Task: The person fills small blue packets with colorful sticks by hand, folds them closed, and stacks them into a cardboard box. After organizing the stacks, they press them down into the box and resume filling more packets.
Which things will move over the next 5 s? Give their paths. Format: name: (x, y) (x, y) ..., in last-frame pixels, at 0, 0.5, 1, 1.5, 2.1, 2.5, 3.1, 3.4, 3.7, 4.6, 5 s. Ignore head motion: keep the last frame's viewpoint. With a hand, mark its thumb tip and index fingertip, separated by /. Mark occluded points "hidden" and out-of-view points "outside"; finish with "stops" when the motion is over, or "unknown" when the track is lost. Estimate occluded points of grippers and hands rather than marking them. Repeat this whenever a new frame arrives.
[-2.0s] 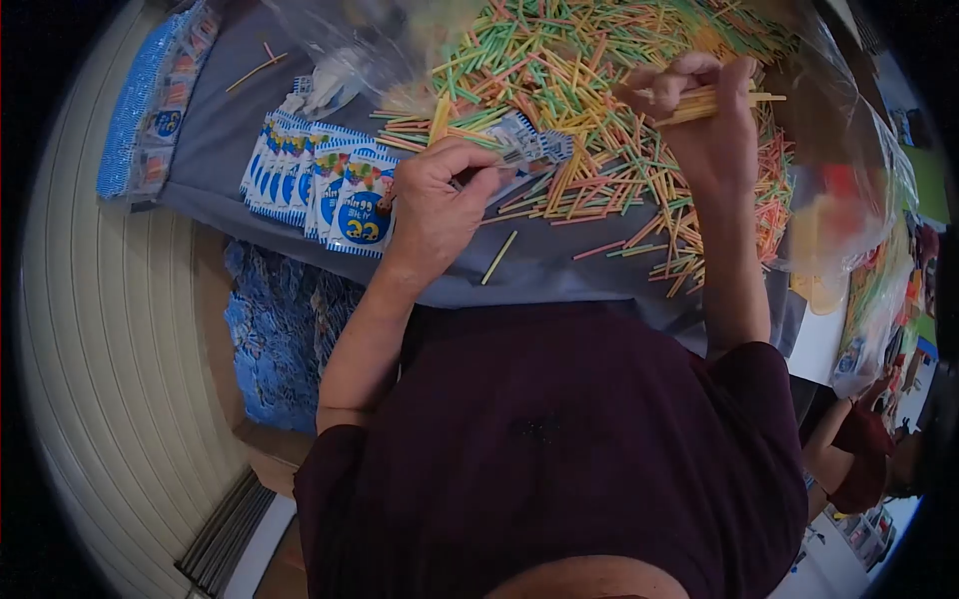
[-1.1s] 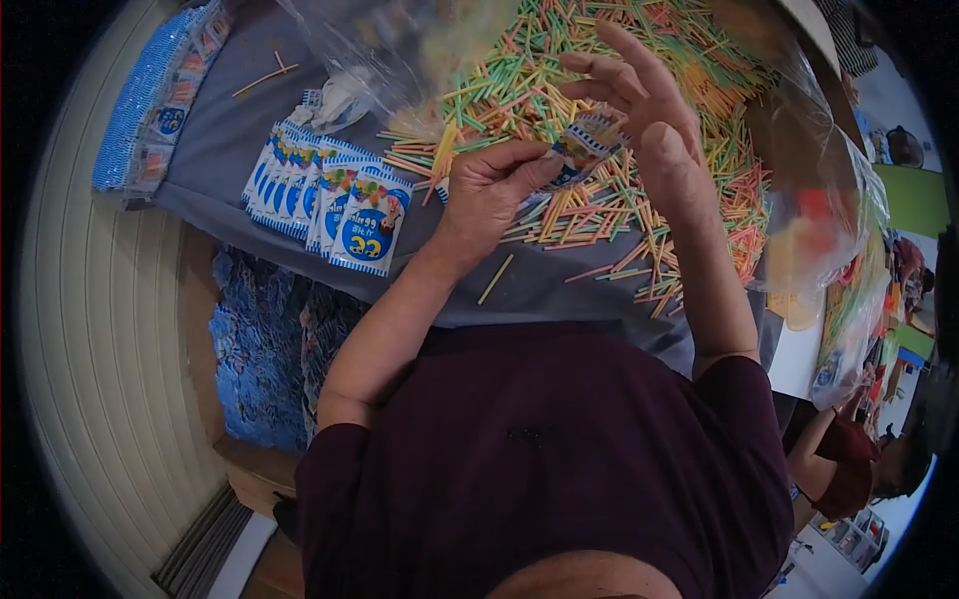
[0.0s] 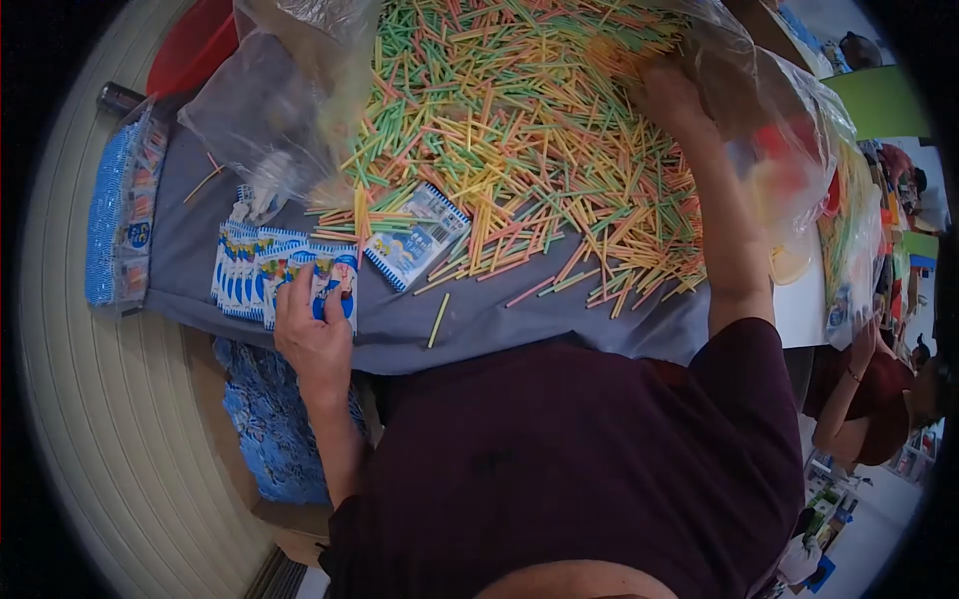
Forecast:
small blue and white packet: (417, 235) (415, 239) (418, 241) (408, 238) (411, 240) (438, 231) (468, 196) (476, 186) (453, 196) (406, 264) (327, 308)
bunch of colorful sticks: hidden hidden (650, 71) (590, 101) (551, 152) (539, 153) (501, 162) hidden hidden hidden hidden
left hand: (333, 291)/(315, 269) (432, 275)/(426, 242) (422, 265)/(424, 253) (416, 251)/(416, 245) (414, 264)/(418, 256) (416, 254)/(413, 245) (464, 213)/(457, 198) (459, 204)/(457, 183) (428, 210)/(435, 187) (380, 282)/(387, 266) (332, 320)/(321, 308)
right hand: (635, 86)/(644, 70) (648, 71)/(647, 64) (627, 73)/(621, 79) (563, 83)/(528, 106) (550, 113)/(496, 152) (564, 99)/(487, 144) (460, 161)/(413, 168) (472, 118)/(410, 94) (435, 163)/(398, 128) (518, 247)/(502, 239) (467, 282)/(456, 277)

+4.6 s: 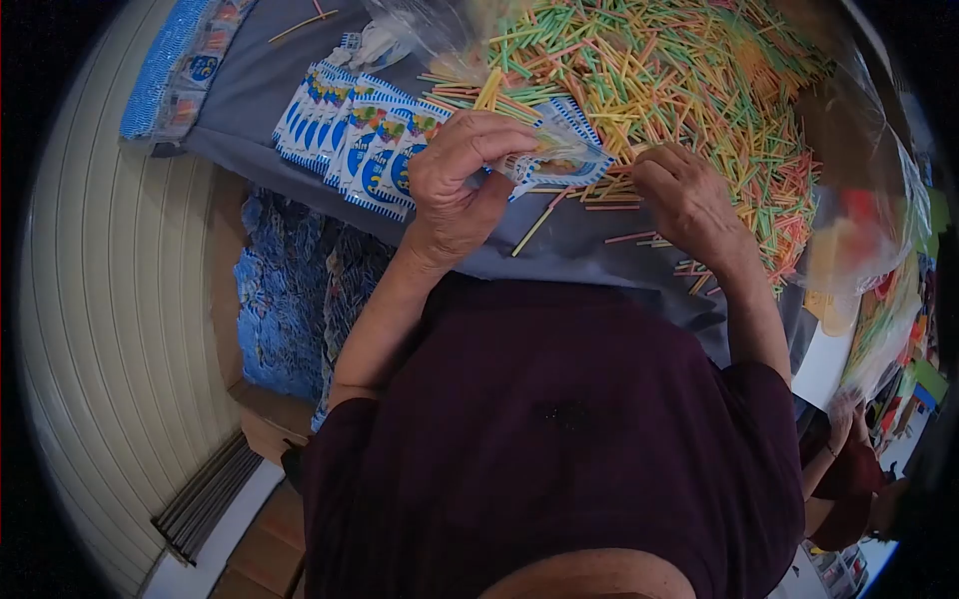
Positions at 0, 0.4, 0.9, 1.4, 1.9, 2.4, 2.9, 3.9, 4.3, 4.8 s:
small blue and white packet: (539, 156) (415, 179) stops
small blue and white packet: hidden (525, 152) (531, 155) (553, 137) (557, 135) (549, 137) stops
left hand: (506, 163)/(533, 145) (422, 190)/(412, 174) (531, 196)/(533, 169) (547, 175)/(553, 168) (545, 162)/(554, 145) (539, 158)/(552, 139) (537, 162)/(547, 138) (542, 165)/(543, 157) (538, 161)/(544, 154) (535, 158)/(544, 149)
right hand: (643, 189)/(633, 175) (595, 199)/(588, 190) (659, 168)/(650, 126) (782, 126)/(786, 107) (759, 101)/(764, 94) (768, 103)/(770, 89) (770, 129)/(765, 110) (764, 99)/(773, 95) (766, 110)/(772, 106) (809, 106)/(809, 117)

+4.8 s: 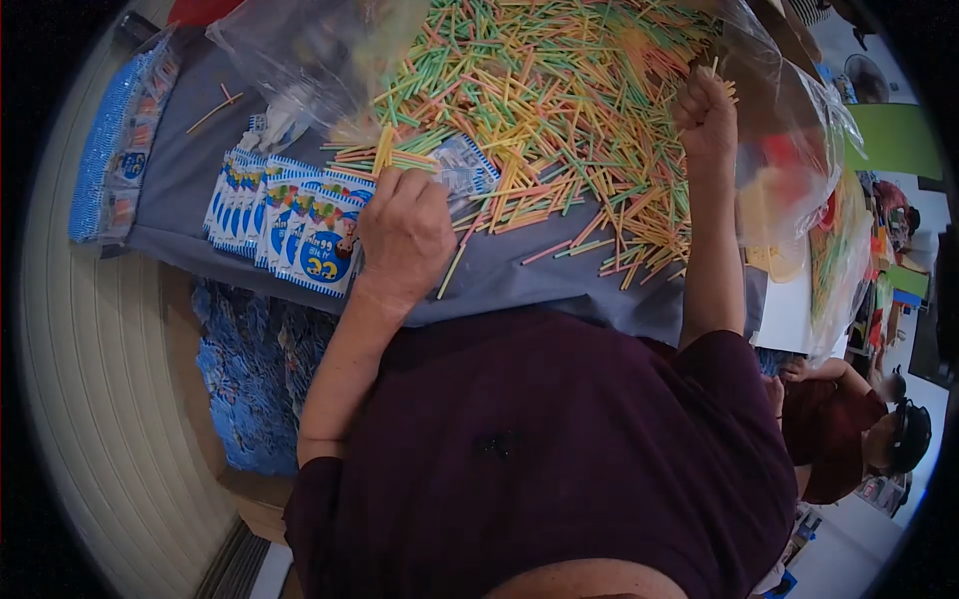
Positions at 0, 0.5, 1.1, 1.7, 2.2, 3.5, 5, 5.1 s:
small blue and white packet: (444, 177) (438, 185) (510, 114) (513, 107) (491, 100) (465, 150) (357, 232) (350, 231)
bunch of colorful sticks: (716, 87) (671, 88) (617, 63) (571, 70) hidden hidden hidden hidden
left hand: (436, 202)/(442, 191) (426, 201)/(431, 193) (503, 133)/(496, 124) (512, 114)/(510, 102) (477, 86)/(492, 73) (453, 163)/(458, 137) (366, 233)/(355, 207) (346, 232)/(337, 208)
right hand: (700, 72)/(701, 82) (689, 56)/(658, 59) (661, 25)/(578, 18) (535, 38)/(480, 50) (502, 89)/(474, 57) (630, 96)/(628, 87) (425, 230)/(406, 211) (384, 265)/(367, 250)

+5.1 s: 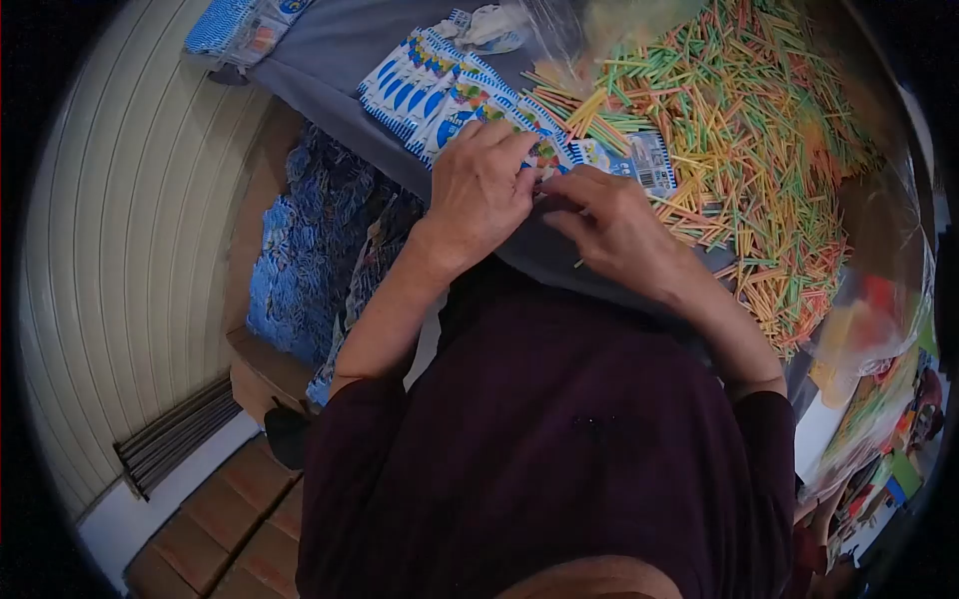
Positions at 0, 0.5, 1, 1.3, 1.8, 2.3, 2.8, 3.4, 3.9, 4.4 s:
small blue and white packet: (536, 165) (505, 173) hidden hidden hidden hidden hidden hidden hidden hidden
stack of filled blue packets: (450, 108) (455, 120) (459, 111) (461, 114) (456, 108) (454, 109) (454, 115) (429, 161) (453, 87) (461, 74)
left hand: (527, 163)/(531, 136) (430, 51)/(413, 40) (468, 119)/(437, 67) (453, 129)/(411, 59) (451, 109)/(438, 68) (465, 91)/(455, 87) (452, 121)/(434, 72) (426, 188)/(383, 154) (426, 142)/(397, 45) (412, 111)/(404, 62)
right hand: (557, 213)/(549, 191) (503, 200)/(502, 167) (484, 180)/(476, 148) (482, 189)/(472, 148) (490, 192)/(476, 160) (487, 188)/(477, 157) (480, 187)/(478, 150) (467, 198)/(472, 115) (473, 160)/(456, 73) (455, 135)/(457, 80)

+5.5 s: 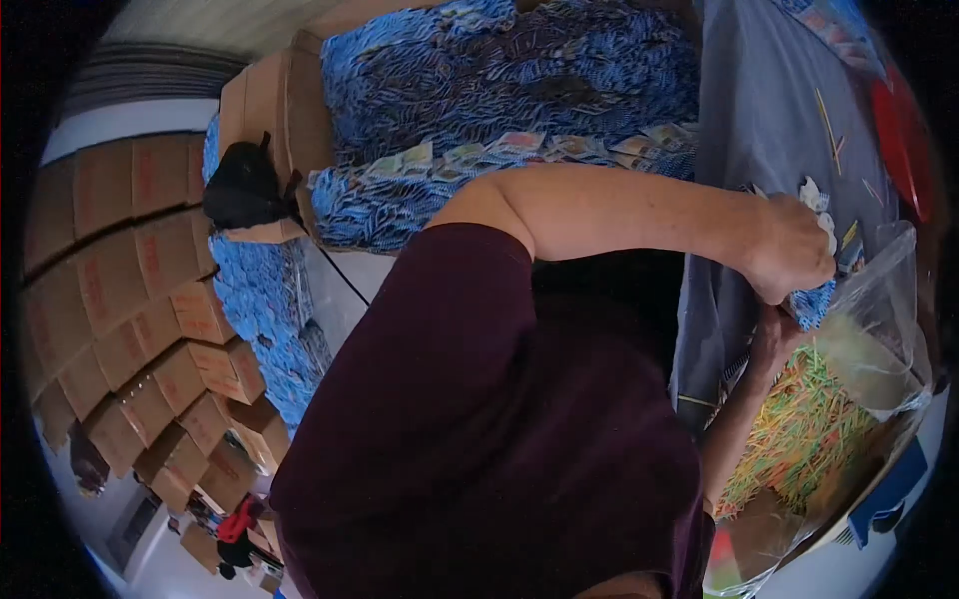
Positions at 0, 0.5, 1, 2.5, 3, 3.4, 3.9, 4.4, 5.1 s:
stack of filled blue packets: (806, 292) (688, 184) (610, 110) (615, 149) (617, 136) (617, 136) (617, 136) hidden hidden
left hand: (775, 288)/(796, 271) (671, 195)/(694, 150) (593, 124)/(596, 91) (652, 203)/(623, 131) (645, 176)/(630, 116) (632, 104)/(609, 93) (654, 130)/(649, 148) (666, 60)/(670, 52) (812, 237)/(822, 228)
right hand: (768, 280)/(779, 275) (699, 221)/(746, 180) (674, 257)/(682, 225) (689, 315)/(702, 291) (662, 237)/(656, 209) (695, 282)/(703, 263) (676, 295)/(681, 278) (705, 347)/(714, 330) (765, 470)/(773, 466)

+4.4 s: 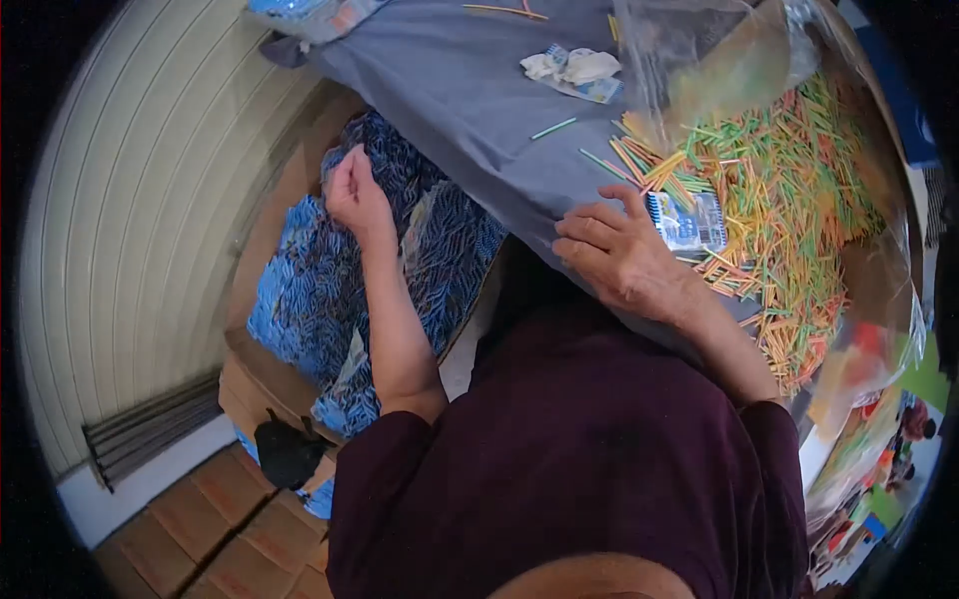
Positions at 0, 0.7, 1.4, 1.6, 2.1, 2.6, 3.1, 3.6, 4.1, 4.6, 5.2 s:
small blue and white packet: (688, 222) (688, 222) (692, 220) (702, 226) (694, 225) (692, 221) (690, 223) (777, 218) (776, 206) (777, 193) (735, 192)
bunch of colorful sticks: hidden hidden hidden hidden hidden (845, 268) (851, 278) (886, 259) (858, 225) (838, 206) hidden
left hand: (364, 152)/(363, 143) (580, 82)/(579, 65) (673, 259)/(682, 245) (690, 248)/(693, 231) (684, 256)/(696, 246) (680, 235)/(695, 225) (675, 230)/(682, 227) (762, 227)/(762, 213) (766, 219)/(765, 208) (772, 208)/(774, 197) (743, 211)/(756, 191)
right hand: (581, 263)/(563, 248) (805, 248)/(807, 236) (827, 302)/(829, 270) (810, 281)/(821, 257) (820, 268)/(831, 253) (837, 256)/(838, 243) (843, 261)/(840, 244) (884, 224)/(872, 215) (878, 204)/(834, 171) (832, 186)/(794, 146) (774, 241)/(777, 173)

